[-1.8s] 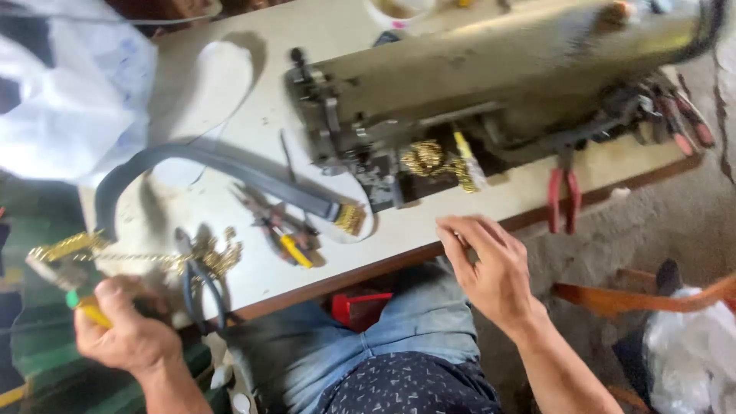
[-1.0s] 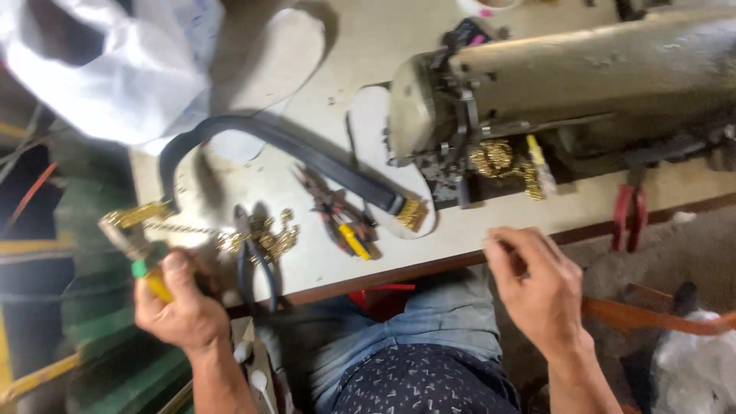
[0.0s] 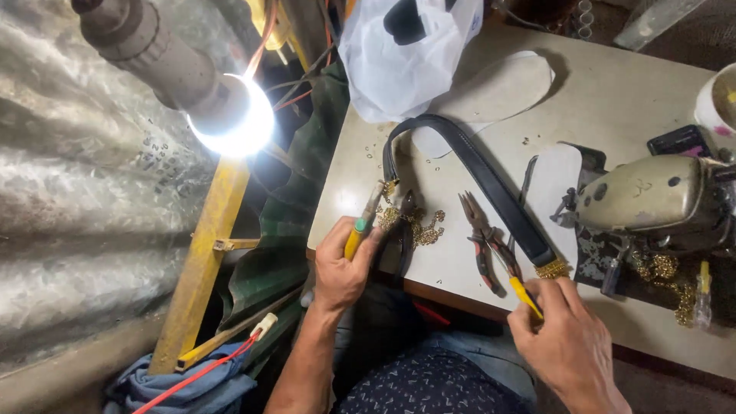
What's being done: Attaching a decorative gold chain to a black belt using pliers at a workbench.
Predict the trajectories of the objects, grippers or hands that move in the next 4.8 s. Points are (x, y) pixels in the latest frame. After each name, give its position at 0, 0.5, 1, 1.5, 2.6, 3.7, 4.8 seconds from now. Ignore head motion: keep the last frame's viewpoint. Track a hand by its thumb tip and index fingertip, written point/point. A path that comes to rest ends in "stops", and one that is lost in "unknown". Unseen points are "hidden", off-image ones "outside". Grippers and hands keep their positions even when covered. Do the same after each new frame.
black belt with gold ends: (458, 138) (452, 140) (443, 136) (444, 137) (455, 147) (456, 153) (458, 154)
green and yellow pliers: (363, 223) (366, 253) (356, 251) (355, 251) (358, 264) (356, 272) (361, 276)
yellow-handled screwdriver: (519, 289) (504, 295) (464, 267) (442, 274) (435, 288) (430, 290) (420, 294)
left hand: (377, 232)/(372, 246) (380, 262)/(368, 272) (368, 256)/(350, 265) (368, 255)/(348, 262) (381, 268)/(349, 271) (372, 273)/(344, 277) (370, 277)/(351, 279)
right hand: (524, 310)/(527, 291) (503, 308)/(501, 287) (458, 277)/(451, 253) (447, 277)/(428, 278) (444, 297)/(425, 300) (441, 300)/(425, 299) (426, 304)/(401, 302)

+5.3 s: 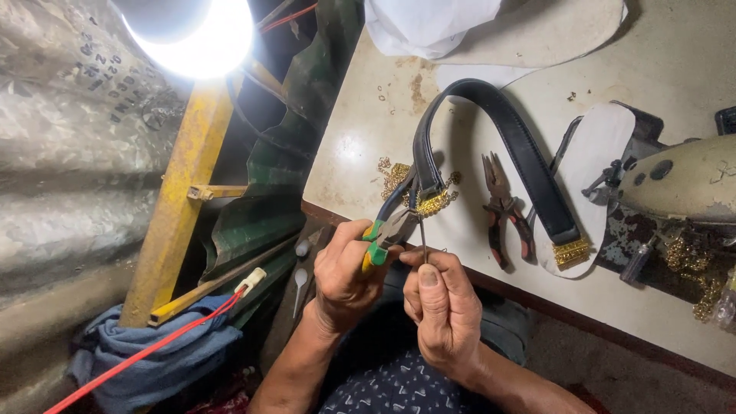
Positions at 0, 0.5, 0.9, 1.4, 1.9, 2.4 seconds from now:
black belt with gold ends: (497, 103) (497, 102) (497, 98) (486, 92) (458, 75) (453, 76)
green and yellow pliers: (377, 243) (377, 239) (357, 225) (359, 236) (346, 210) (332, 212)
yellow-handled screwdriver: (425, 258) (423, 252) (486, 194) (465, 191) (442, 187) (442, 187)
gold chain: (414, 187) (414, 186) (420, 187) (397, 181) (375, 162) (374, 166)
left hand: (392, 247)/(379, 247) (389, 247)/(385, 246) (377, 230)/(363, 245) (380, 248)/(377, 244) (366, 229)/(357, 228) (345, 225)/(346, 219)
right hand: (428, 271)/(407, 263) (425, 266)/(400, 254) (486, 202)/(487, 188) (422, 201)/(413, 187) (387, 174)/(384, 169) (395, 172)/(388, 171)

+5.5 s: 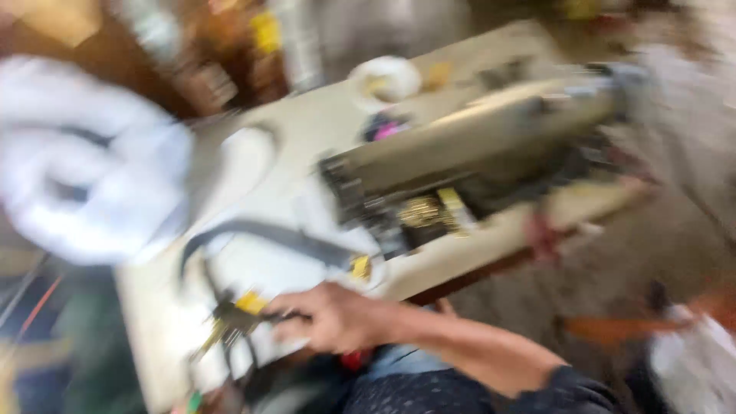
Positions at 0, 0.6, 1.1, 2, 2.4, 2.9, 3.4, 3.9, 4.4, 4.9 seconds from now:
black belt with gold ends: (262, 230) (197, 254) (186, 260) (188, 259) (189, 258) (189, 259) (186, 261) (187, 263) (183, 267) (178, 268)
green and yellow pliers: (193, 401) outside outside (190, 413) (194, 411) (196, 410) outside stops
red and black needle-nose pliers: (276, 316) (234, 322) (234, 325) (245, 334) (233, 341) (238, 334) (257, 325) stops
left hand: (287, 401)/(288, 396) outside outside outside outside outside outside outside outside outside
right hand: (279, 335)/(265, 314) (252, 320)/(219, 316) (249, 321)/(220, 318) (266, 334)/(232, 326) (237, 373)/(222, 332) (248, 356)/(224, 327) (267, 325)/(278, 317) (266, 319)/(283, 316) (254, 350)/(265, 313) (253, 354)/(268, 304)

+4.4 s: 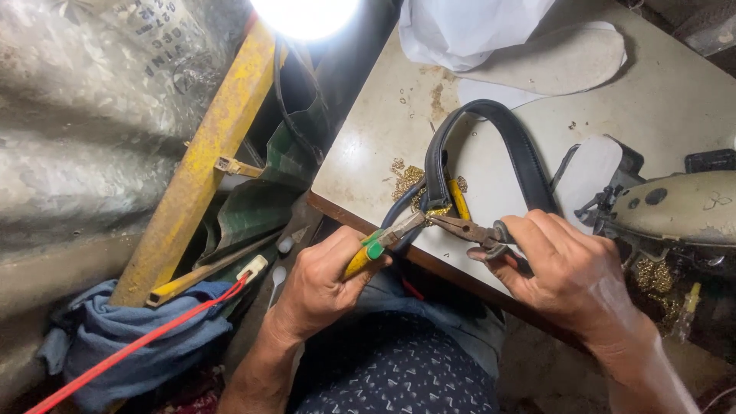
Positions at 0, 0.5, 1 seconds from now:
red and black needle-nose pliers: (492, 238) (498, 239) (484, 257)
left hand: (386, 264)/(370, 265) (392, 267)/(387, 267) (381, 245)/(374, 246)
right hand: (473, 253)/(508, 233) (464, 253)/(524, 231) (477, 282)/(473, 242)

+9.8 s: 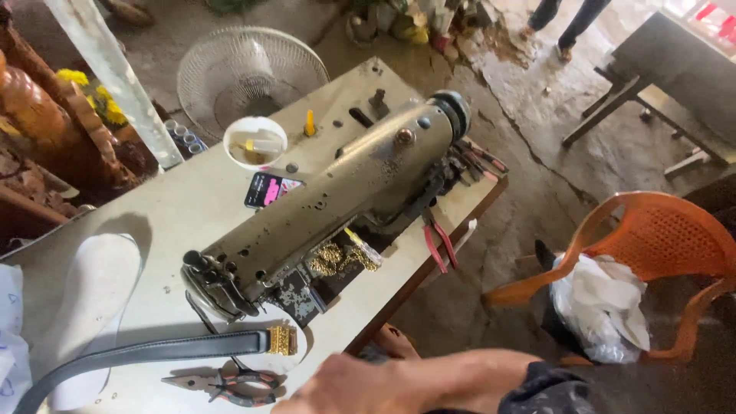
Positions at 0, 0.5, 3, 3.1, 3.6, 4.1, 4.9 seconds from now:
black belt with gold ends: hidden (135, 347) hidden (145, 358) outside outside outside

